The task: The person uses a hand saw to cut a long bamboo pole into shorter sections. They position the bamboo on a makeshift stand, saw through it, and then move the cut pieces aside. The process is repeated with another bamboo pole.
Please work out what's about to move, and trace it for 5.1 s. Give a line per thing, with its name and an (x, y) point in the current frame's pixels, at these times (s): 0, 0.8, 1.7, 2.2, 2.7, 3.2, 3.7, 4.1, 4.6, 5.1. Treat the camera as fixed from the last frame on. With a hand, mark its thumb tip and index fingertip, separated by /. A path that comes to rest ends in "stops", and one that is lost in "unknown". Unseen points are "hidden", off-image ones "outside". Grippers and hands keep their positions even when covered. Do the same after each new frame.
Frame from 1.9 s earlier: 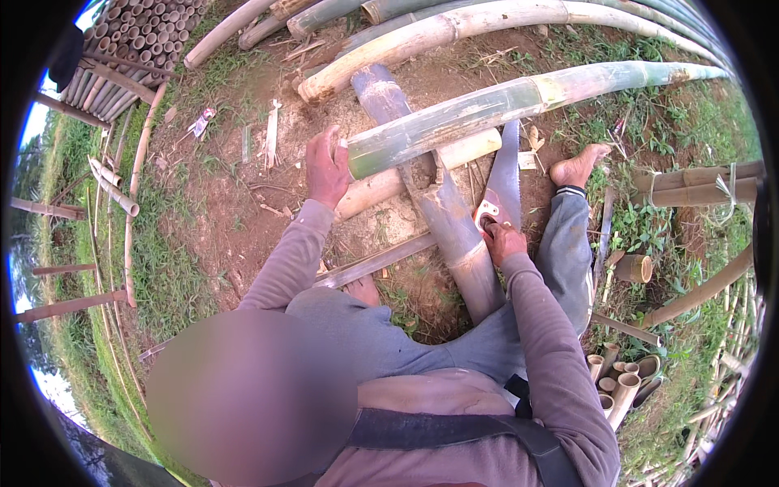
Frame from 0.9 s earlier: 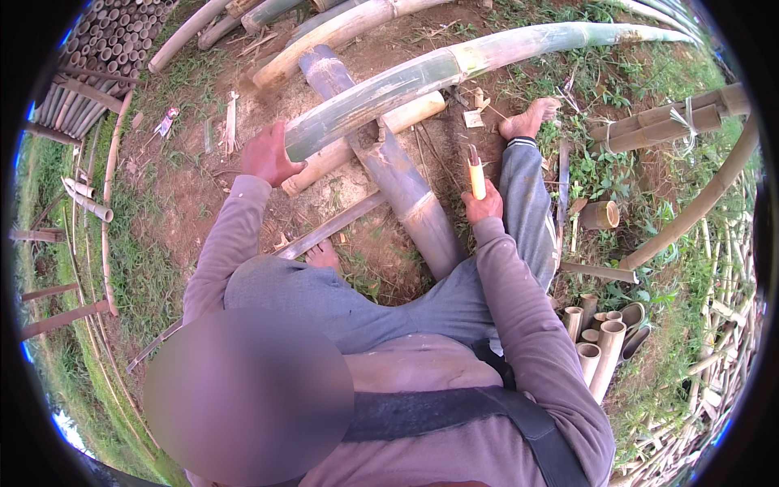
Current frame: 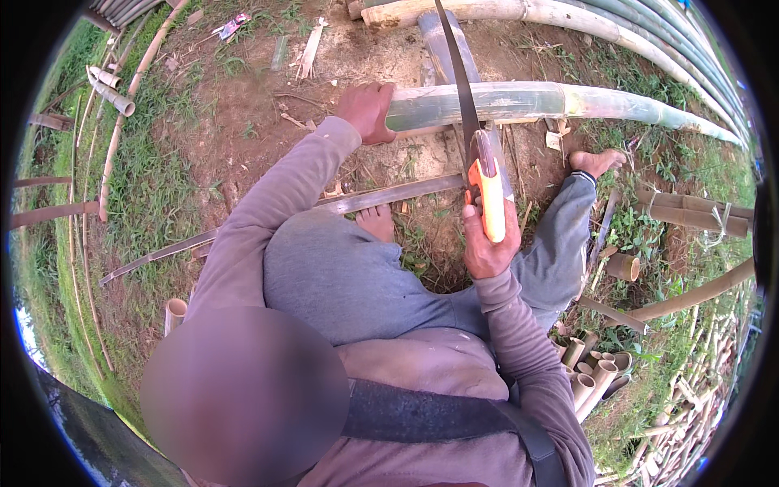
hand saw with orange handle: (471, 125) (478, 148) (491, 141) (473, 73) (478, 128) (472, 154) (466, 148) (464, 156) (465, 152) (480, 141)
long green bamboo pole: (554, 100) (569, 104) (593, 105) (544, 68) (558, 97) (542, 103) (556, 95) (554, 101) stops
left hand: (391, 134)/(387, 89) (386, 142)/(386, 94) (380, 140)/(381, 91) (397, 142)/(391, 97) (404, 117)/(390, 87) (362, 68)/(382, 77) (404, 132)/(390, 92) (403, 140)/(389, 99) (388, 91)/(378, 80) (375, 135)/(382, 131)
right hand: (469, 208)/(479, 201) (474, 227)/(485, 214) (489, 222)/(511, 193) (506, 137)/(512, 115) (496, 203)/(510, 177) (489, 227)/(499, 203) (484, 226)/(494, 202) (479, 225)/(494, 200) (481, 220)/(493, 198) (527, 219)/(514, 207)

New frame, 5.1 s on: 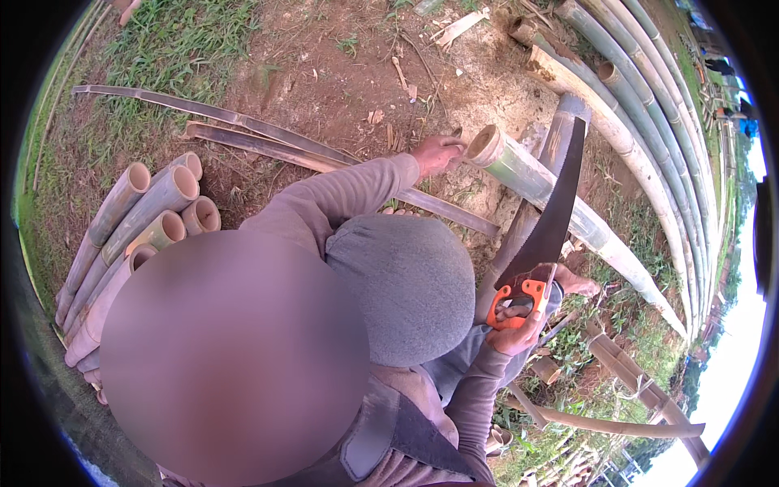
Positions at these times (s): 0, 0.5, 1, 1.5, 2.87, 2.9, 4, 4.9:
hand saw with orange handle: (548, 231) (549, 231) (539, 240) (557, 280) (561, 306) (562, 303) (580, 313) (556, 273)
long green bamboo pole: (582, 222) (589, 224) (590, 223) (599, 240) (621, 239) (623, 239) (632, 271) (605, 245)
left hand: (464, 148)/(466, 146) (481, 167)/(477, 135) (453, 192)/(455, 151) (490, 125)/(484, 105) (486, 97)/(487, 66) (493, 102)/(498, 72) (502, 171)/(534, 132) (452, 151)/(481, 114)
right hand: (543, 313)/(533, 294) (540, 313)/(531, 294) (535, 310)/(529, 287) (548, 346)/(544, 314) (537, 366)/(524, 351) (538, 364)/(528, 346) (546, 372)/(552, 349) (534, 341)/(538, 316)

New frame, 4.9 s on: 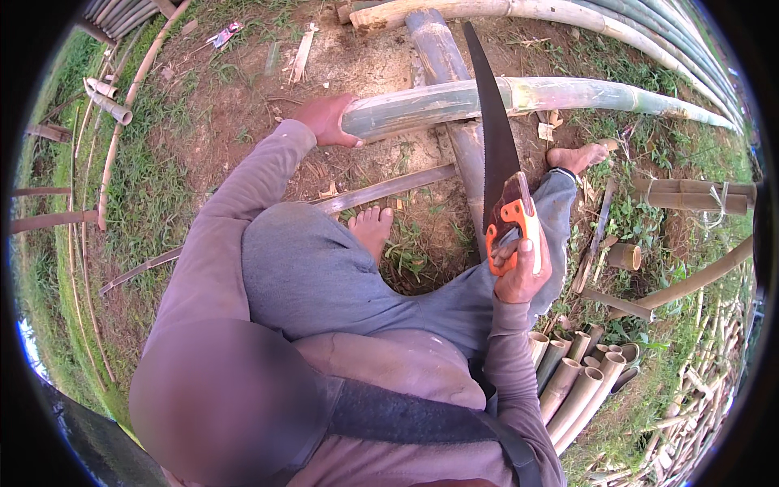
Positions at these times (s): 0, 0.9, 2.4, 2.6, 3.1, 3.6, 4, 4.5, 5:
hand saw with orange handle: (502, 158) (453, 149) (458, 161) (468, 203) (463, 176) (449, 117) (449, 118) (464, 185) (475, 210)
long green bamboo pole: (529, 94) (493, 93) (516, 97) (500, 95) (504, 94) (510, 93) (506, 95) (499, 95) (497, 94)
left hand: (353, 144)/(355, 101) (305, 104)/(295, 100) (346, 147)/(340, 105) stops
right hand: (530, 238)/(529, 211) (479, 217)/(488, 197) (475, 233)/(489, 210) (481, 275)/(494, 250) (480, 250)/(492, 230) (470, 180)/(479, 165) (467, 187)/(481, 171) (479, 256)/(493, 233) (488, 275)/(498, 253)

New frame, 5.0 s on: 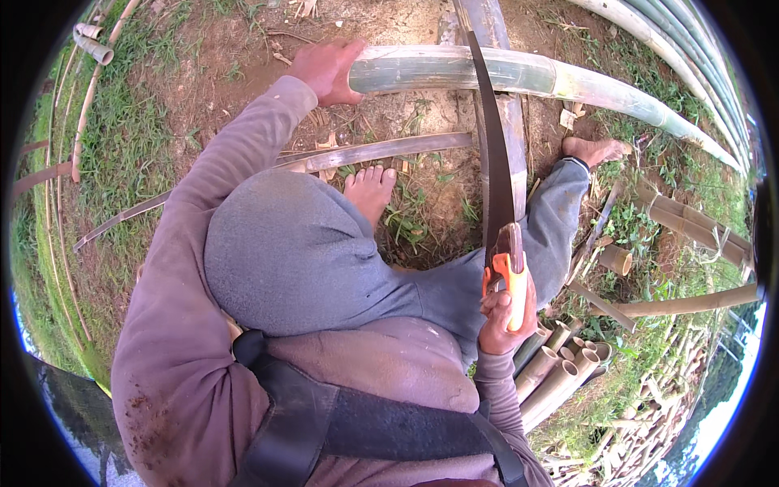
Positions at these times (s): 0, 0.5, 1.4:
hand saw with orange handle: (500, 195) (499, 154) (504, 79)
right hand: (504, 270)/(514, 245) (507, 234)/(518, 212) (500, 147)/(513, 146)

